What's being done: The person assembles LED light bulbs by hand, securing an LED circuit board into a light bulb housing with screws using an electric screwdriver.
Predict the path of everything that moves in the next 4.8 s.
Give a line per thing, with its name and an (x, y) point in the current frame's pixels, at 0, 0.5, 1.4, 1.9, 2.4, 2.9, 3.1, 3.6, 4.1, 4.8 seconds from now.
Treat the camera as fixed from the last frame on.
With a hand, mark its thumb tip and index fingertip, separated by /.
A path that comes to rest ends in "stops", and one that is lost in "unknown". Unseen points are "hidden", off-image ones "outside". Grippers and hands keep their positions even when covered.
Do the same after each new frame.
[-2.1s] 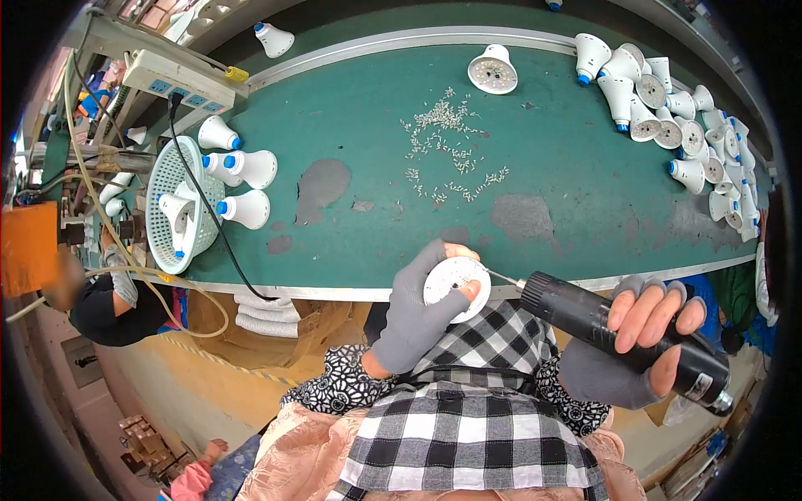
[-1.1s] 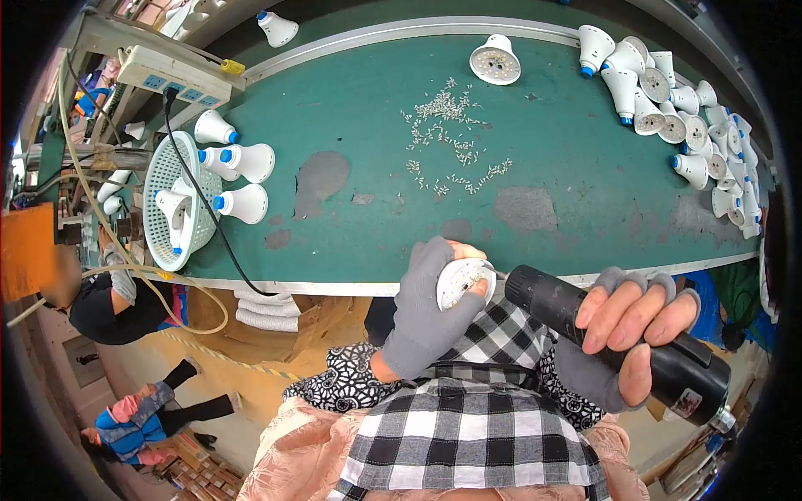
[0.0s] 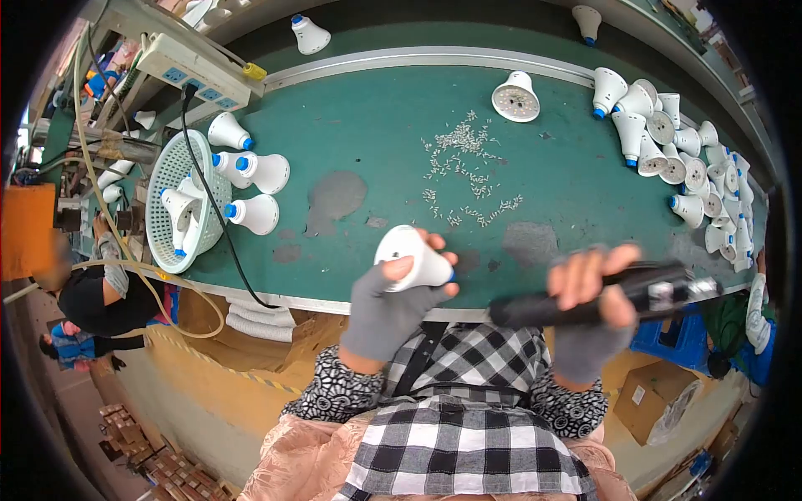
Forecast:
black electric screwdriver: (595, 298) (567, 228) (598, 261) (604, 270) (611, 274) (618, 319) (608, 345) (594, 361) (591, 359) (515, 281)
white LED bulb with blue base: (412, 259) (417, 286) (454, 307) (458, 307) (460, 312) (449, 297) (448, 296) (450, 296) (455, 300) (462, 270)
left hand: (407, 262)/(424, 236) (439, 288)/(437, 264) (475, 317)/(481, 276) (474, 317)/(484, 275) (469, 317)/(489, 282) (471, 305)/(466, 276) (471, 300)/(461, 269) (471, 299)/(458, 274) (473, 301)/(460, 275) (444, 245)/(463, 229)
right hand: (608, 294)/(616, 262) (597, 202)/(597, 196) (656, 239)/(647, 228) (663, 248)/(654, 236) (670, 257)/(662, 238) (674, 312)/(675, 287) (656, 353)/(662, 323) (629, 388)/(653, 348) (604, 380)/(630, 356) (481, 282)/(489, 253)

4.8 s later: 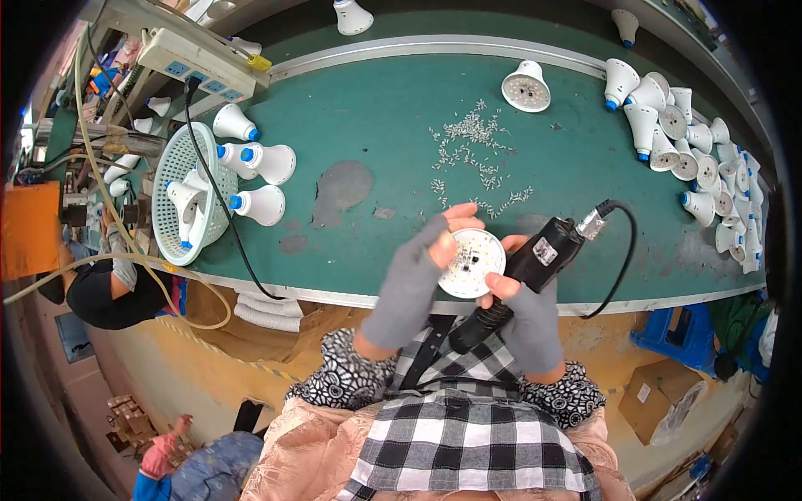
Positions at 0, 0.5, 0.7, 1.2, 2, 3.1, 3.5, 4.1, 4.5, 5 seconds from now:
black electric screwdriver: (524, 276) (583, 213) (569, 206) (555, 203) (591, 224) (604, 241) (604, 242) (626, 296) (602, 343) (594, 339)
white LED bulb with blue base: (470, 263) (398, 261) (405, 267) (408, 267) (448, 265) (458, 278) (459, 282) (445, 275) (449, 277) (452, 277)
left hand: (451, 237)/(472, 221) (419, 261)/(420, 238) (429, 268)/(425, 242) (433, 267)/(425, 242) (461, 273)/(461, 247) (466, 279)/(479, 253) (466, 281)/(480, 259) (468, 277)/(465, 252) (469, 275)/(461, 251) (474, 278)/(465, 257)
right hand: (489, 276)/(497, 246) (613, 185)/(615, 176) (594, 176)/(597, 166) (577, 170)/(581, 160) (638, 195)/(631, 197) (652, 213)/(645, 206) (650, 217)/(646, 206) (681, 286)/(682, 266) (634, 363)/(668, 330) (616, 352)/(655, 330)

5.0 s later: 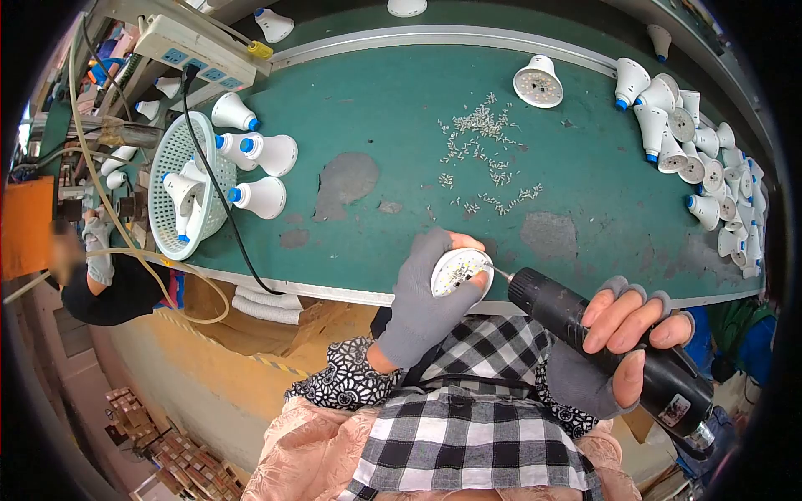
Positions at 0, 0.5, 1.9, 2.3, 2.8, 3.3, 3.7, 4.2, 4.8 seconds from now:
black electric screwdriver: (610, 347) (625, 347) (613, 288) (621, 279) (650, 261) (669, 248) (668, 246) (674, 247) (652, 255)
white LED bulb with blue base: (461, 276) (469, 282) (606, 132) (600, 27) hidden hidden hidden hidden (647, 51)
white LED bulb with blue base: (659, 40) (659, 40) (659, 40) (659, 40) (665, 51) (685, 68) (673, 72) (685, 77) (663, 97)
left hand: (484, 278)/(475, 256) (488, 286)/(481, 262) (597, 81)/(610, 110) (613, 12)/(600, 21) (695, 66)/(666, 24) (706, 77)/(719, 63) (693, 81)/(704, 64) (716, 95)/(726, 73) (713, 120)/(720, 77)
right hand: (633, 362)/(669, 339) (615, 351)/(659, 327) (626, 269)/(625, 256) (623, 269)/(620, 255) (645, 255)/(642, 244) (660, 235)/(654, 229) (663, 237)/(655, 230) (670, 242)/(658, 237) (647, 249)/(645, 238)

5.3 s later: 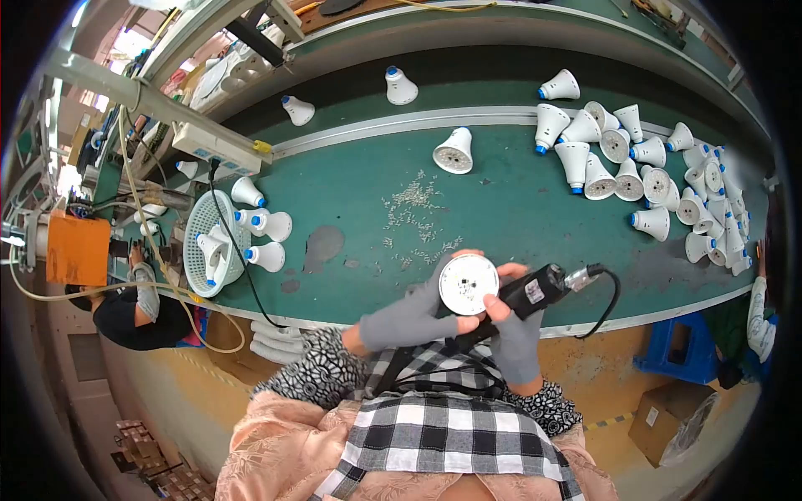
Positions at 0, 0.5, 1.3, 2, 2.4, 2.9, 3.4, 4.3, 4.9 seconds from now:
black electric screwdriver: (516, 302) (499, 271) (460, 242) (489, 271) (495, 284) (488, 284) (501, 315) (501, 327) (547, 306)
white LED bulb with blue base: (469, 284) (382, 299) (392, 311) (417, 319) (414, 322) (416, 327) (419, 320) (429, 322) (422, 275)
left hand: (474, 317)/(479, 255) (375, 299)/(390, 289) (380, 307)/(385, 290) (396, 320)/(406, 289) (394, 324)/(406, 293) (395, 326)/(409, 296) (400, 324)/(410, 300) (402, 315)/(418, 297) (364, 229)/(413, 244)
right hand: (487, 297)/(504, 266) (513, 250)/(526, 239) (461, 218)/(473, 212) (520, 238)/(522, 236) (536, 255)/(535, 250) (518, 260)/(526, 245) (546, 309)/(557, 280) (550, 324)/(562, 299) (579, 284)/(581, 276)

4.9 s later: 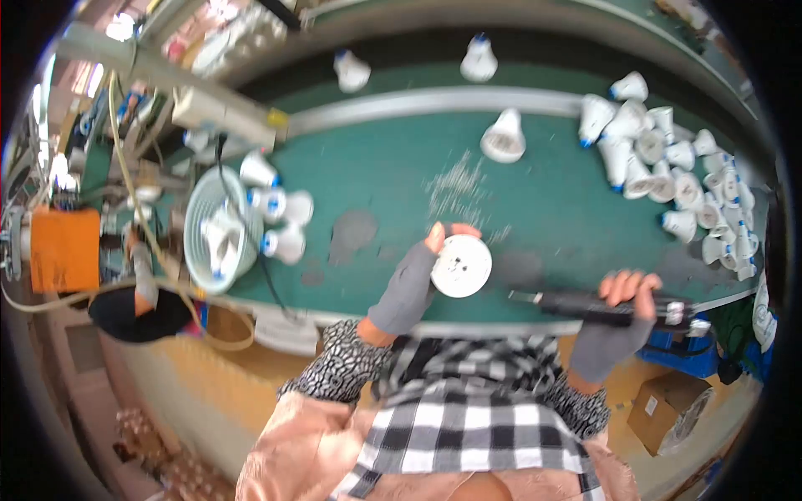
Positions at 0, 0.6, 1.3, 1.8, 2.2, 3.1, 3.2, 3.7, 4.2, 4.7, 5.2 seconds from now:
black electric screwdriver: (614, 309) (635, 282) (639, 286) (632, 280) (639, 276) (651, 286) (650, 288) (634, 298) (623, 318) (621, 341) (616, 351)
white LED bulb with blue base: (460, 266) (604, 71) (640, 63) stops
white LED bulb with blue base: (504, 137) (504, 137) (571, 128) (592, 133) (668, 128) (667, 116) (667, 116) hidden hidden hidden hidden
white LED bulb with blue base: (479, 59) (479, 59) (479, 59) (479, 59) (479, 59) (493, 67) (482, 66) (463, 232) (480, 317) (467, 314) (469, 319)
white LED bulb with blue base: (595, 118) (595, 118) (595, 118) (595, 118) (650, 101) hidden hidden hidden hidden hidden hidden
white LED bulb with blue base: (625, 121) (625, 121) (625, 121) (625, 121) (674, 123) hidden hidden hidden hidden hidden hidden
left hand: (425, 220)/(473, 237) (633, 68)/(621, 54) (576, 147)/(597, 100) (589, 173)/(590, 105) (656, 144)/(652, 89) (494, 68)/(500, 52) (487, 65)/(487, 55) (496, 265)/(495, 222) (480, 339)/(499, 299) (482, 325)/(476, 293) (482, 329)/(475, 295)
right hand: (645, 290)/(646, 281) (646, 271)/(650, 266) (652, 272)/(655, 266) (642, 266)/(644, 259) (641, 259)/(643, 257) (670, 274)/(669, 269) (674, 277)/(672, 273) (673, 276)/(667, 272) (673, 292)/(667, 282) (673, 337)/(674, 317) (662, 351)/(670, 329)

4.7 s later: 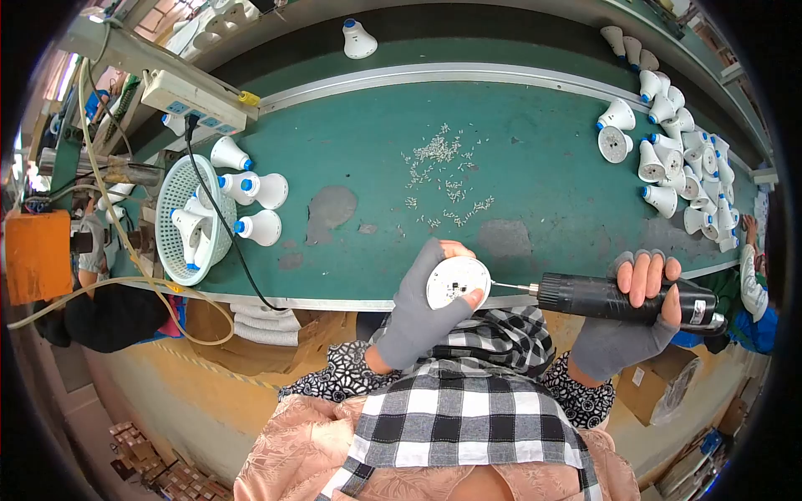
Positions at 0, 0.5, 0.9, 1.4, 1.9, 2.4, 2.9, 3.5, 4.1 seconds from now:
black electric screwdriver: (624, 301) (622, 309) (622, 317) (606, 358) (606, 363) (637, 328) (532, 267) (574, 190) (578, 193)
white LED bulb with blue base: (459, 286) (462, 291) (465, 293) (463, 290) (465, 293) (464, 285) (477, 242) (429, 254) (434, 251)
left hand: (478, 295)/(469, 262) (478, 299)/(468, 264) (481, 298)/(472, 266) (477, 286)/(469, 267) (479, 289)/(471, 270) (482, 281)/(481, 260) (502, 251)/(491, 213) (446, 257)/(445, 234) (453, 257)/(449, 229)
right hand: (676, 292)/(674, 274) (668, 306)/(672, 284) (664, 314)/(671, 294) (629, 385)/(658, 355) (623, 386)/(649, 363) (662, 322)/(678, 295) (502, 262)/(508, 225) (587, 168)/(595, 159) (597, 170)/(595, 164)

